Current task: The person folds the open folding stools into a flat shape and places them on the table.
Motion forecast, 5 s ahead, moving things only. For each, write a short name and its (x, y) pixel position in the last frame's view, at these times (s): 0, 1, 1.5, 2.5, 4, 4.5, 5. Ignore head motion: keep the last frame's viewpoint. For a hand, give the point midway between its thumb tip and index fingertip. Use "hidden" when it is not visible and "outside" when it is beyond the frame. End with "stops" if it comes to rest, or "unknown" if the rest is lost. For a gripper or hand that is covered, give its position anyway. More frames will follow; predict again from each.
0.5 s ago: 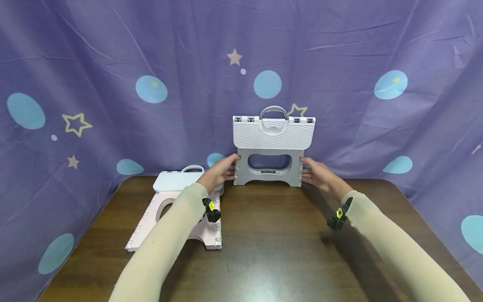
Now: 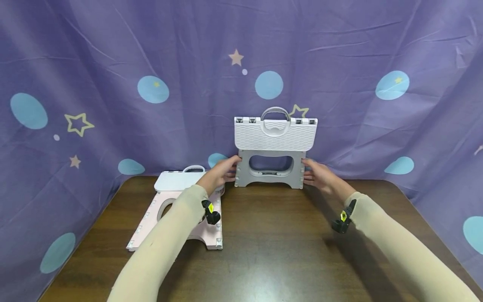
gray and white folding stool: (272, 152) (273, 153) (273, 155) (273, 156) (271, 161) (270, 163) (271, 165)
left hand: (236, 163) (236, 164) (236, 166) (235, 167) (231, 172) stops
right hand: (296, 163) (295, 165) (297, 167) (297, 167) (295, 174) (295, 176) (296, 179)

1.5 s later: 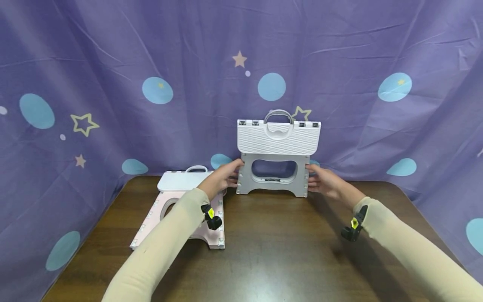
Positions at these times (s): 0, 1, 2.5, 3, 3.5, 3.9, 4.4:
gray and white folding stool: (275, 157) (275, 158) (273, 164) (273, 166) stops
left hand: (239, 167) (238, 169) (233, 173) (232, 175) stops
right hand: (299, 170) (300, 170) (298, 177) (298, 179) (298, 182) stops

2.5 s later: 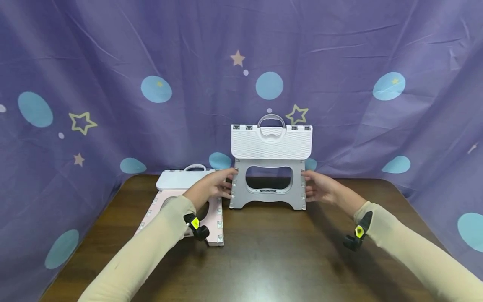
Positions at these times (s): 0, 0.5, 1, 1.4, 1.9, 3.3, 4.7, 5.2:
gray and white folding stool: (270, 164) (270, 166) (270, 168) (270, 169) (270, 170) (269, 173) stops
right hand: (295, 177) (295, 179) (296, 182) (295, 183) (294, 184) (294, 185) (294, 192) (294, 191)

